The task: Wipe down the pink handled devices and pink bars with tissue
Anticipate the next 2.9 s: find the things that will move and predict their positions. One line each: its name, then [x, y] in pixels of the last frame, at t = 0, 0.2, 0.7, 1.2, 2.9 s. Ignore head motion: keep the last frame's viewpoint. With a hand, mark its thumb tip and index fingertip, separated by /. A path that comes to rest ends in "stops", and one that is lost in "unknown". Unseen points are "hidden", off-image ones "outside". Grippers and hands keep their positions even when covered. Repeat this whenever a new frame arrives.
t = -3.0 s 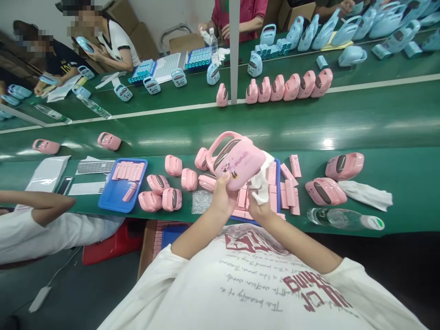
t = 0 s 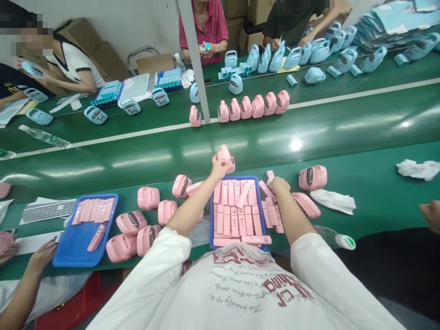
pink handled device: [225, 159] [227, 151] [237, 152] stops
pink handled device: [195, 189] [195, 189] [195, 189] [198, 190] [228, 240]
pink bar: [270, 177] [268, 167] [241, 152] [249, 153] [249, 153]
white tissue: hidden hidden [248, 168] [256, 187] [340, 239]
left hand: [231, 166]/[231, 159] [234, 157]/[234, 152] [226, 168]/[219, 155] [198, 179]/[197, 177] [211, 216]/[221, 214]
right hand: [270, 183]/[272, 184] [264, 174]/[268, 175] [239, 154]/[242, 157] [257, 173]/[251, 177] [343, 244]/[341, 231]

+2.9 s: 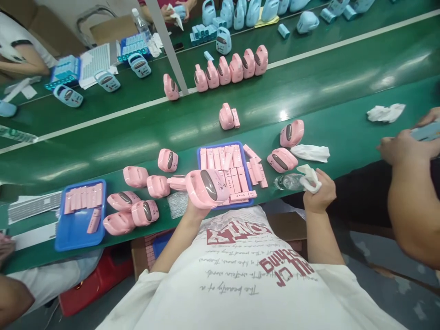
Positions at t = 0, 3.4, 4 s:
pink handled device: [208, 188] [177, 194] [174, 208]
white tissue: [309, 178] hidden [245, 175]
left hand: [194, 176]/[204, 174] [203, 179]/[198, 158] [198, 193]/[195, 144]

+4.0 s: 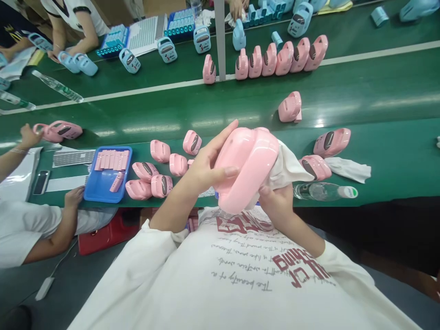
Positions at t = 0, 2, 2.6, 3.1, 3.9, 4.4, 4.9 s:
pink handled device: [246, 168] [254, 181] [237, 202] [236, 202] [236, 193] [242, 163] [244, 160]
white tissue: [285, 168] hidden [250, 202] [252, 199] [255, 187] [284, 155] [270, 183]
left hand: [239, 171]/[240, 122] [241, 218]/[235, 163] [234, 220]/[229, 192] [230, 225]/[228, 195] [215, 194]/[226, 185] [223, 167]/[238, 149] [226, 173]/[237, 143]

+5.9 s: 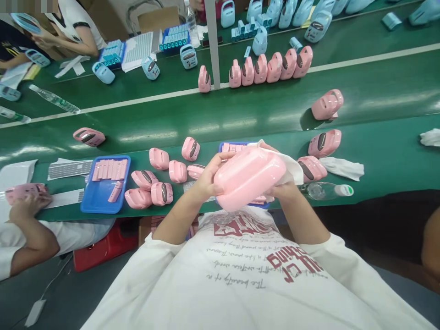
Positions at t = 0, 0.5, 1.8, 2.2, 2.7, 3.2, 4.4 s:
pink handled device: [249, 176] [241, 162] [239, 152] [225, 125] [222, 103] [260, 102] [260, 102]
pink handled device: [190, 148] [190, 148] [190, 148] [190, 148] [190, 148] [190, 148] [230, 156]
pink bar: [275, 158] [275, 158] [275, 158] [275, 158] [275, 144] [241, 120] [272, 108]
white tissue: [289, 167] [281, 160] [247, 165] [274, 168] [275, 158] [245, 131] hidden
right hand: [262, 189]/[261, 150] [265, 174]/[259, 142] [243, 168]/[240, 160] [272, 168]/[280, 168] [269, 152]/[273, 151] [242, 123]/[244, 123] [234, 143]/[221, 151]

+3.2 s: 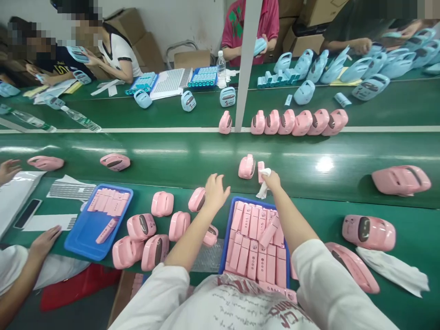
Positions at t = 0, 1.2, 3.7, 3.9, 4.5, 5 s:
pink handled device: [197, 199] [252, 256] [218, 245] [221, 247] [256, 264] [278, 302]
pink bar: [261, 171] [343, 248] stops
white tissue: [264, 184] hidden outside outside outside [344, 304]
left hand: [227, 188]/[223, 177] [263, 299]/[248, 249] [200, 276]/[212, 244] [210, 281]/[216, 241] outside/[248, 261] outside/[265, 288]
right hand: [262, 176]/[264, 175] [258, 231]/[239, 237] outside outside outside [335, 327]/[323, 298]

